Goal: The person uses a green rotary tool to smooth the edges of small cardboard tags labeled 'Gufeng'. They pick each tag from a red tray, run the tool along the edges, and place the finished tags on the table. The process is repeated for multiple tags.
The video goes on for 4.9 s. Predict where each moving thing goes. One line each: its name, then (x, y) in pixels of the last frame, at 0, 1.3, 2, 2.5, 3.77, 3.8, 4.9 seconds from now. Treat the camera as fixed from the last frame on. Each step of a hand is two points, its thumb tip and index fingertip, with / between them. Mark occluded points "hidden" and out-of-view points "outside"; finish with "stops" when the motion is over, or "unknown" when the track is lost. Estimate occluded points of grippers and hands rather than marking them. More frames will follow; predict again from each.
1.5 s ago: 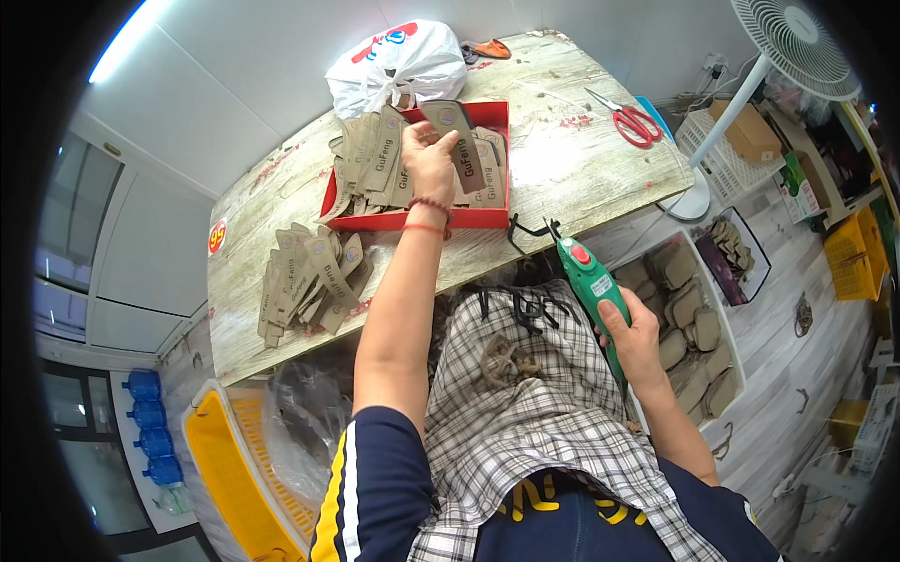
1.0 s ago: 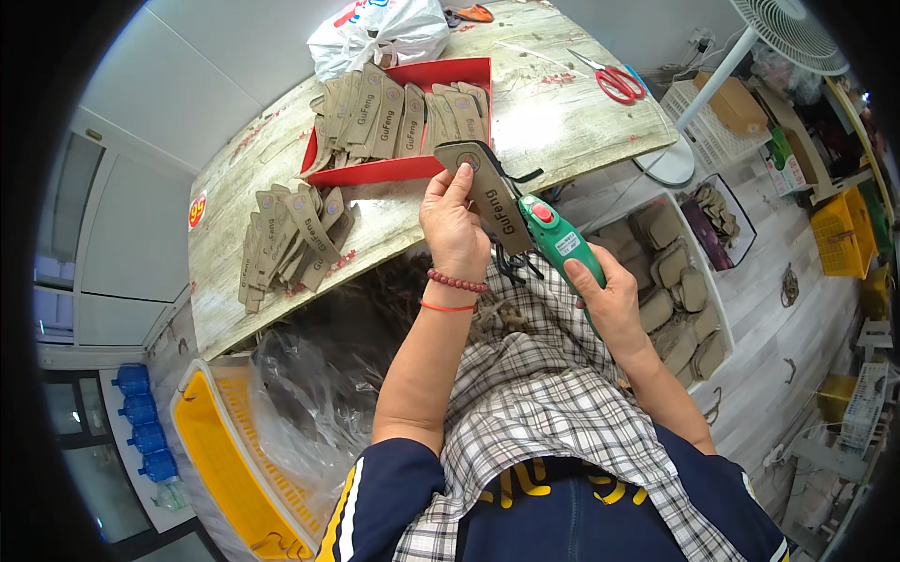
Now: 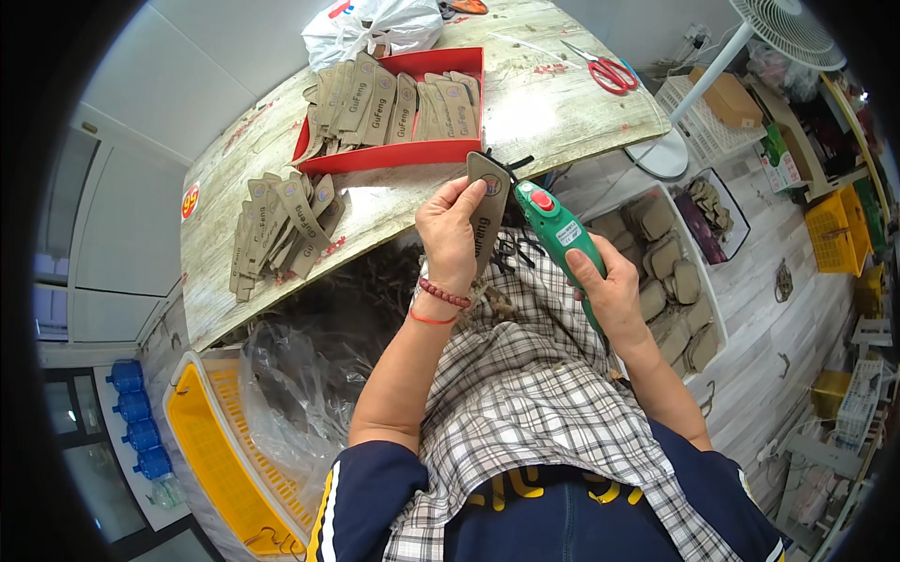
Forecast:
green electric trimming tool: (562, 235) (576, 227) (574, 213) (556, 232) (562, 235) stops
tan GuFeng tag: hidden hidden (449, 81) (494, 184) (488, 214) (488, 215) (483, 201)
left hand: (479, 184)/(484, 176) (324, 131)/(315, 135) (441, 65)/(437, 59) (463, 155)/(466, 153) (487, 191)/(491, 189) (487, 192)/(492, 190) (474, 172)/(481, 169)
right hand: (570, 252)/(567, 242) (586, 241)/(579, 242) (583, 226)/(579, 220) (564, 249)/(563, 237) (571, 253)/(567, 242) stops

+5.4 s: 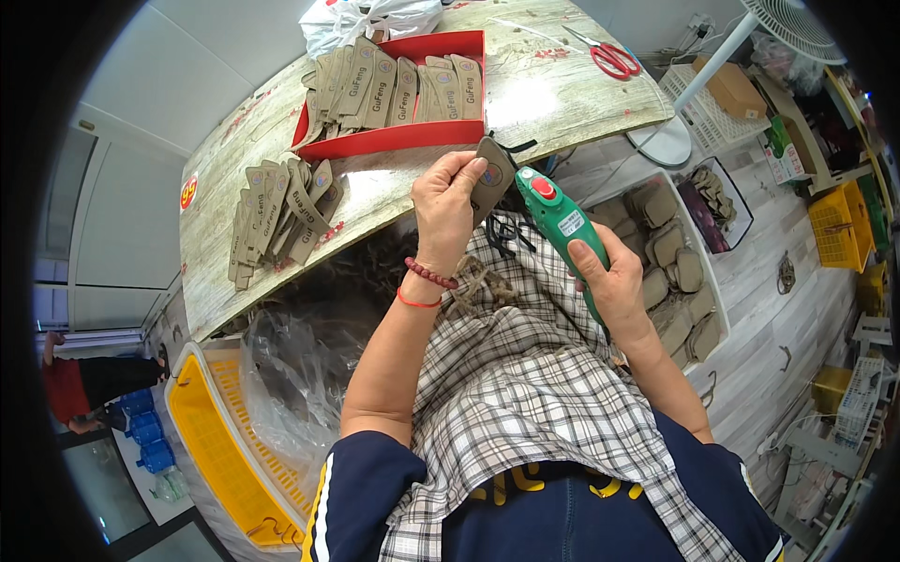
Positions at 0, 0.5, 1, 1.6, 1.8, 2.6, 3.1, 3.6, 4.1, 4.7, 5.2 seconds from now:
green electric trimming tool: (564, 223) (565, 222) (552, 225) (559, 223) (565, 224) (571, 214) (542, 214) (556, 260) (560, 253) (551, 262) (554, 259)
red cardboard tray: (394, 97) (394, 97) (394, 97) (399, 103) (406, 104) (477, 130) stops
tan GuFeng tag: (485, 187) (483, 200) (413, 199) (264, 209) stops
tan GuFeng tag: hidden hidden hidden hidden hidden (424, 97) (437, 154) (487, 211) (500, 231) (470, 229) (469, 235)
left hand: (481, 163)/(488, 159) (489, 179)/(491, 182) (413, 177)/(417, 177) (359, 79)/(321, 71) (387, 81)/(335, 78) (433, 115)/(418, 123) (426, 158)/(404, 138) (459, 191)/(456, 186) (479, 209)/(478, 205) (459, 213)/(463, 198) (467, 224)/(470, 211)
right hand: (571, 243)/(570, 229) (574, 242)/(571, 229) (563, 242)/(561, 227) (568, 236)/(567, 229) (572, 235)/(571, 230) (579, 230)/(577, 225) (552, 237)/(556, 220) (562, 282)/(566, 262) (568, 276)/(569, 255) (558, 286)/(560, 264) (562, 283)/(561, 262)

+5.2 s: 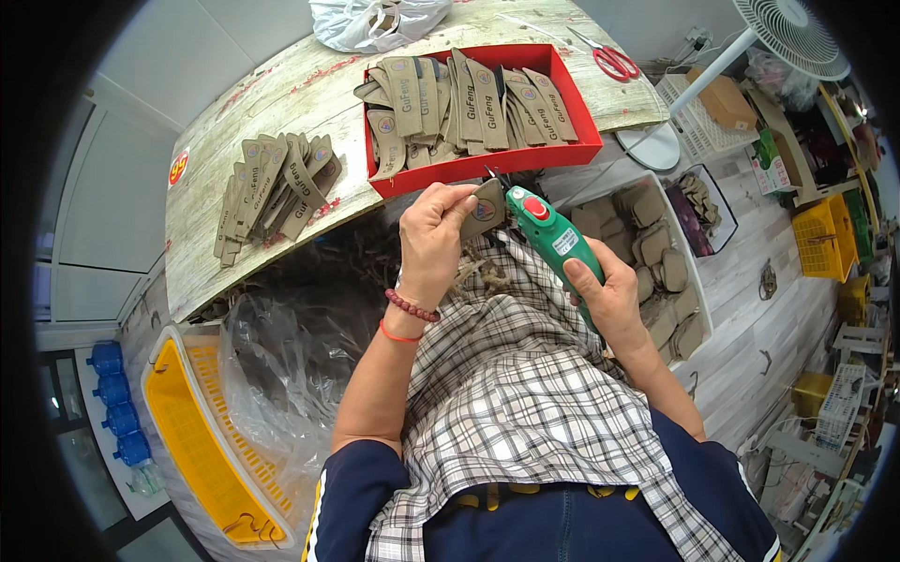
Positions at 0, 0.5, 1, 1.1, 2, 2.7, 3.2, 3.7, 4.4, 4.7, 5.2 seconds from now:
green electric trimming tool: (557, 240) (556, 231) (562, 227) (560, 226) (566, 224) (565, 225) (559, 214) (568, 214) (563, 207) (571, 221) (575, 217)
tan GuFeng tag: (475, 212) (274, 172) (274, 183) stops
tan GuFeng tag: hidden hidden (414, 89) (417, 89) (504, 175) (488, 183) (490, 200) hidden hidden hidden hidden
tan GuFeng tag: hidden hidden hidden hidden hidden hidden hidden hidden (485, 148) (510, 166) (519, 194)
left hand: (472, 202)/(475, 190) (265, 148)/(257, 144) (407, 79)/(390, 80) (404, 80)/(392, 79) (483, 153)/(481, 149) (478, 162)/(481, 152) (487, 183)/(492, 176) (390, 84)/(370, 86) (463, 117)/(465, 117) (487, 134)/(484, 139) (505, 168)/(508, 165)
right hand: (566, 263)/(562, 246) (566, 250)/(564, 237) (571, 246)/(568, 233) (570, 246)/(567, 234) (573, 243)/(572, 232) (575, 244)/(572, 235) (569, 234)/(565, 224) (577, 229)/(571, 221) (570, 228)/(569, 215) (577, 240)/(576, 227) (584, 236)/(578, 226)

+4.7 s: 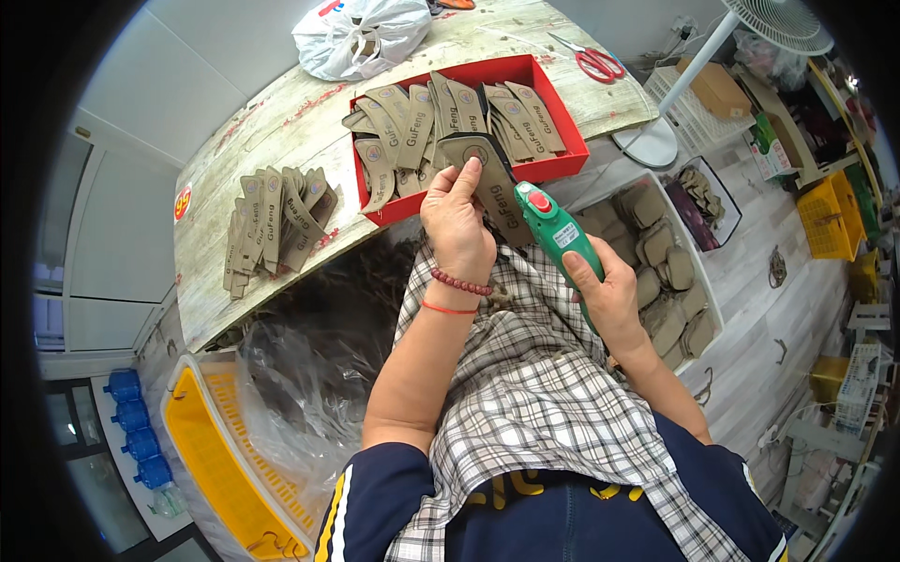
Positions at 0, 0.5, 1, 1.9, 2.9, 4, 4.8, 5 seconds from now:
tan GuFeng tag: (492, 188) (503, 216) (476, 199) (292, 188) (278, 206) (278, 206) (278, 206) hidden
tan GuFeng tag: hidden hidden hidden hidden (476, 179) (472, 197) (366, 196) (283, 191)
left hand: (469, 157)/(466, 162) (491, 189)/(493, 186) (466, 186)/(472, 174) (290, 169)/(280, 162) (452, 153)/(453, 156) (468, 180)/(472, 173) (371, 174)/(379, 169) (286, 166)/(266, 161)

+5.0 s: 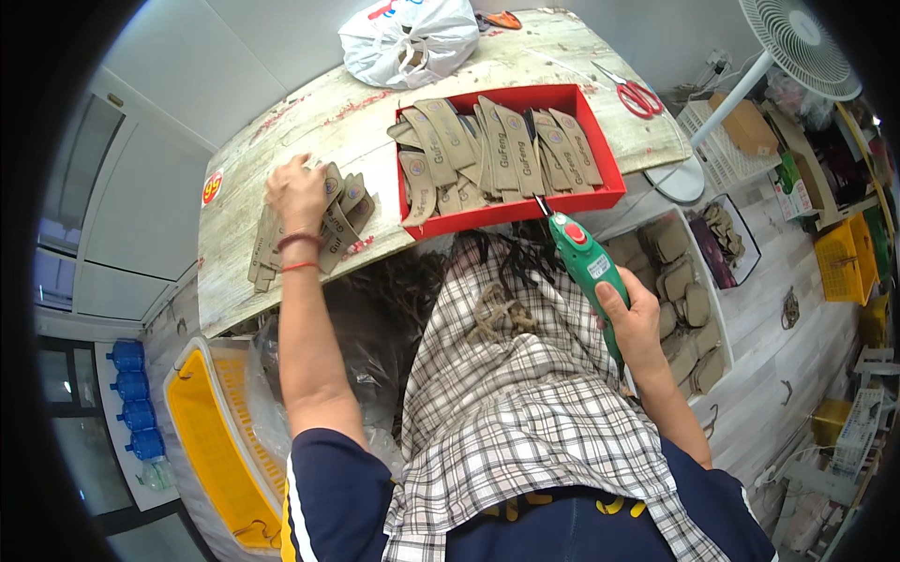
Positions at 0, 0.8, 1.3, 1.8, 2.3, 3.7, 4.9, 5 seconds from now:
green electric trimming tool: (589, 266) (600, 246) (598, 267) (600, 265) (593, 268) (587, 261) (602, 258) (602, 259)
tan GuFeng tag: (326, 192) (312, 208) (312, 208) (312, 208) (312, 208) hidden hidden hidden
tan GuFeng tag: hidden (492, 140) (543, 221) (544, 241) (521, 222) (322, 208) stops
tan GuFeng tag: hidden hidden (439, 147) (439, 147) (439, 147) (432, 106) (548, 231) (546, 232)
left hand: (327, 166)/(307, 158) (466, 103)/(470, 102) (519, 190)/(520, 188) (531, 210)/(534, 209) (515, 201)/(520, 197) (432, 103)/(424, 98) (531, 207)/(531, 204) (530, 207)/(530, 204)
right hand: (599, 283)/(594, 272) (607, 268)/(606, 251) (604, 287)/(602, 274) (607, 284)/(603, 271) (604, 289)/(598, 275) (596, 279)/(592, 266) (608, 278)/(604, 266) (609, 278)/(605, 266)

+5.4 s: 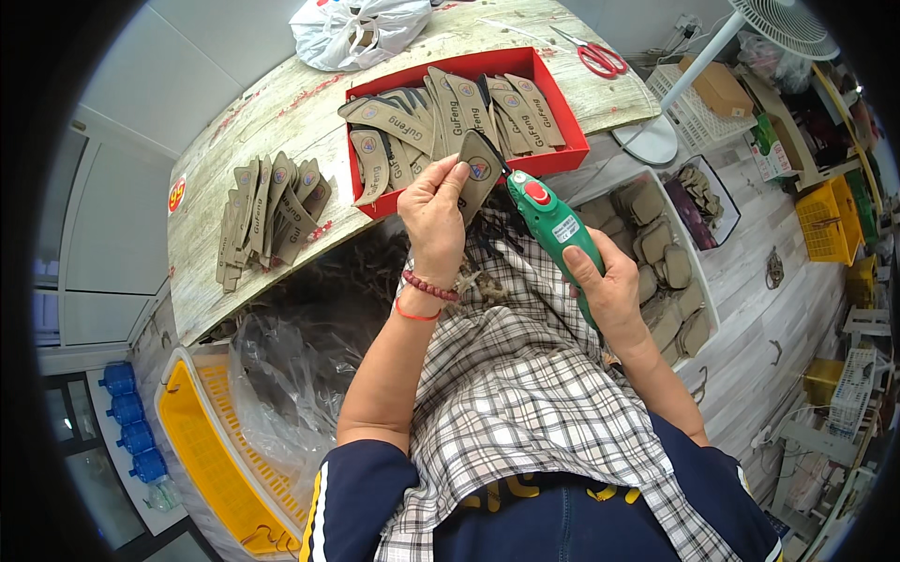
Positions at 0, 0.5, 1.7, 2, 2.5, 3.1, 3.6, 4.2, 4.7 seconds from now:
tan GuFeng tag: (472, 180) (478, 197) (262, 202) stops
tan GuFeng tag: (392, 122) (392, 122) (392, 122) (387, 126) (385, 116) (475, 167) (502, 189) (472, 200) (470, 212)
left hand: (462, 165)/(466, 155) (472, 184)/(477, 171) (329, 135)/(308, 122) (381, 119)/(355, 105) (371, 103)/(364, 100) (431, 138)/(445, 136) (463, 149)/(469, 152) (469, 158)/(471, 159) (481, 180)/(479, 182)

